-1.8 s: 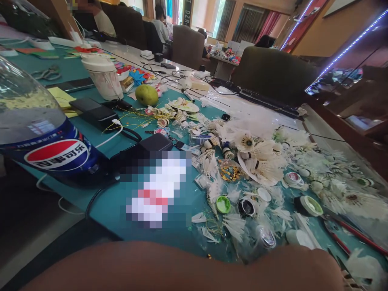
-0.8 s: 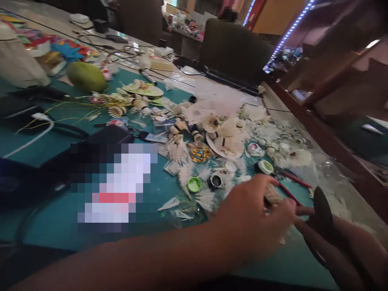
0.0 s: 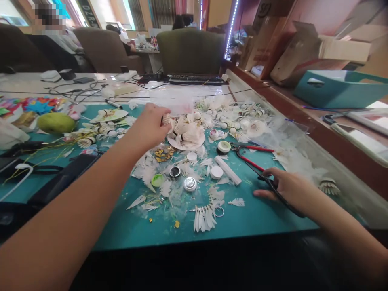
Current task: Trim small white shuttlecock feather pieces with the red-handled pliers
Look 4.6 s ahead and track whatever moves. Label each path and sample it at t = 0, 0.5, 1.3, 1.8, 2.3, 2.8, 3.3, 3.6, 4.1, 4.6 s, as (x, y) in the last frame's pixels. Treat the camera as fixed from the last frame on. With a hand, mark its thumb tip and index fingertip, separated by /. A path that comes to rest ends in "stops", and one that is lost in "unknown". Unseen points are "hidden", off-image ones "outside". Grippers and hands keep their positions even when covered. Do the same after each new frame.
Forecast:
black scissors: (274, 188) (272, 185) (269, 185) (267, 186) (266, 186) (266, 191) (266, 198) (260, 187) stops
small white feather piece: (237, 202) (237, 202) hidden hidden (229, 200) (211, 181) (210, 183) (222, 205) (235, 212) (234, 208)
left hand: (171, 125)/(172, 114) (179, 113)/(171, 105) (247, 232)/(245, 206) (249, 239)/(248, 250) (222, 205)/(238, 191) (220, 190)/(213, 178) (218, 188)/(212, 180) (227, 211)/(225, 203) (220, 201)/(225, 201) (209, 198)/(230, 200)
right hand: (254, 189)/(261, 177) (253, 187)/(260, 178) (253, 186)/(260, 177) (253, 187)/(260, 179) (254, 187)/(259, 179) (262, 196)/(257, 184) (271, 206)/(261, 192) (257, 209)/(248, 197) (245, 217)/(247, 228) (237, 213)/(247, 224)

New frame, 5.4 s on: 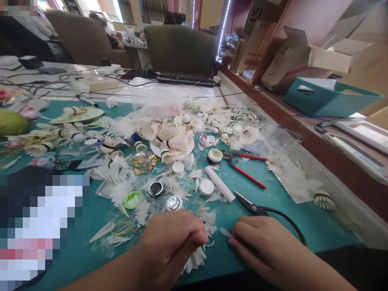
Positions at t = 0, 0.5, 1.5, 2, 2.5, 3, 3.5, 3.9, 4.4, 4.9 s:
fan-shaped strip of white feathers: (196, 257) (196, 231) (195, 205) (169, 171) (172, 175) stops
small white feather piece: (226, 233) (226, 231) (227, 227) (228, 220) (222, 233) hidden hidden hidden hidden hidden
left hand: (205, 234)/(204, 244) (205, 256)/(231, 245) (191, 204)/(201, 197) (158, 159)/(151, 145) (205, 262)/(226, 271) (230, 288)/(231, 280) (214, 256)/(228, 262) (216, 254)/(226, 259) (210, 228)/(203, 241) (206, 237)/(220, 225)
right hand: (229, 240)/(242, 252) (230, 239)/(239, 250) (232, 230)/(238, 240) (239, 229)/(234, 233) (237, 258)/(228, 261) (235, 279)/outside (238, 256)/(227, 254) (234, 159)/(230, 160) (215, 149)/(215, 141) (229, 139)/(227, 140)

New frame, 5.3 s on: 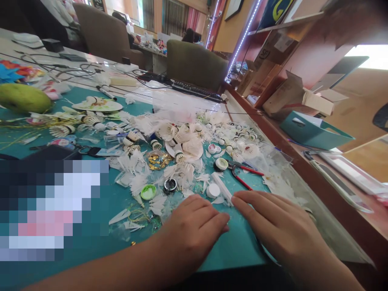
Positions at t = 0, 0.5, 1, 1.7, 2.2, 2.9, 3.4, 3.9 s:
thin gold wire: hidden hidden hidden hidden (236, 228) (237, 245) stops
left hand: (228, 228)/(231, 220) (216, 227)/(232, 225) (219, 229)/(226, 233) (218, 240)/(228, 252) (223, 230)/(237, 228) (225, 244)/(239, 243) (221, 246)/(226, 258) unknown
right hand: (252, 210)/(234, 205) (265, 217)/(245, 214) (238, 232)/(228, 231) (241, 237)/(238, 255) (248, 228)/(242, 236) (239, 241)/(235, 252) (241, 247)/(239, 252) (239, 248)/(238, 253)

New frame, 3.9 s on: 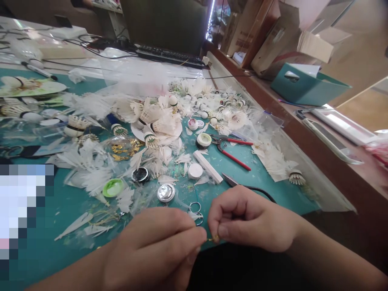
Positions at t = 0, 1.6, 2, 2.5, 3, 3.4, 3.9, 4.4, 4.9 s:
black scissors: (234, 184) (234, 184) (234, 184) (234, 184) (234, 184) (234, 184) (244, 194) (245, 174) (220, 201)
thin gold wire: (212, 239) (209, 225) (208, 220) (208, 224) (203, 213) hidden hidden hidden hidden
right hand: (212, 243)/(214, 245) (216, 220)/(221, 219) (214, 216)/(220, 217) (222, 212)/(225, 220) (211, 216)/(206, 220) (237, 186)/(236, 183) (259, 201)/(243, 185) (257, 180)/(241, 159) (218, 209)/(203, 187)

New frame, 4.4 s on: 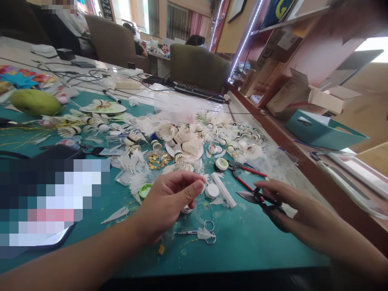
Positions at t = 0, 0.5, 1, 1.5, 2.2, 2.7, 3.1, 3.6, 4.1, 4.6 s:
black scissors: (261, 199) (240, 214) (236, 218) (237, 218) (233, 225) (234, 222) (234, 221) (246, 196) (248, 199) (248, 199)
small white feather piece: (205, 234) (205, 234) (205, 234) (205, 234) (205, 234) (205, 234) (205, 234) (205, 234) (205, 234) (203, 225)
left hand: (210, 181)/(204, 185) (216, 190)/(209, 197) (216, 193)/(209, 199) (215, 195)/(210, 204) (217, 203)/(209, 211) (214, 199)/(210, 205) (215, 199)/(209, 207) (224, 198)/(213, 203) (220, 200)/(212, 197) (207, 192)/(207, 190)
right hand: (271, 209)/(256, 186) (234, 227)/(222, 204) (229, 234)/(217, 211) (228, 235)/(216, 210) (216, 237)/(219, 233) (213, 228)/(224, 238) (214, 224)/(226, 235) (243, 205)/(241, 195) (231, 228)/(227, 236) (215, 231)/(217, 239)

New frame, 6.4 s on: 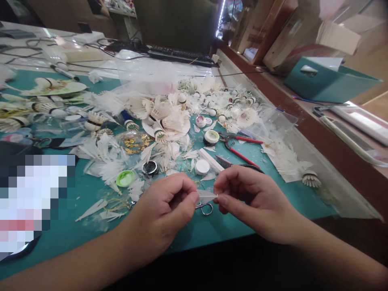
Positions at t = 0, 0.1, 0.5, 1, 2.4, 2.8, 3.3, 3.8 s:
small white feather piece: (207, 196) (207, 196) (202, 197) (208, 210) (199, 200) (200, 196) stops
left hand: (198, 191)/(191, 210) (196, 189)/(193, 208) (207, 203)/(206, 212) (202, 198)/(190, 218) (204, 200)/(210, 211) (207, 199)/(210, 206) (208, 202)/(215, 210) (204, 199)/(211, 210)
right hand: (215, 198)/(217, 193) (216, 198)/(218, 194) (212, 200)/(213, 197) (211, 207)/(210, 206) (201, 212)/(207, 210) (205, 206)/(210, 209) (204, 208)/(211, 211) (205, 209)/(209, 212)

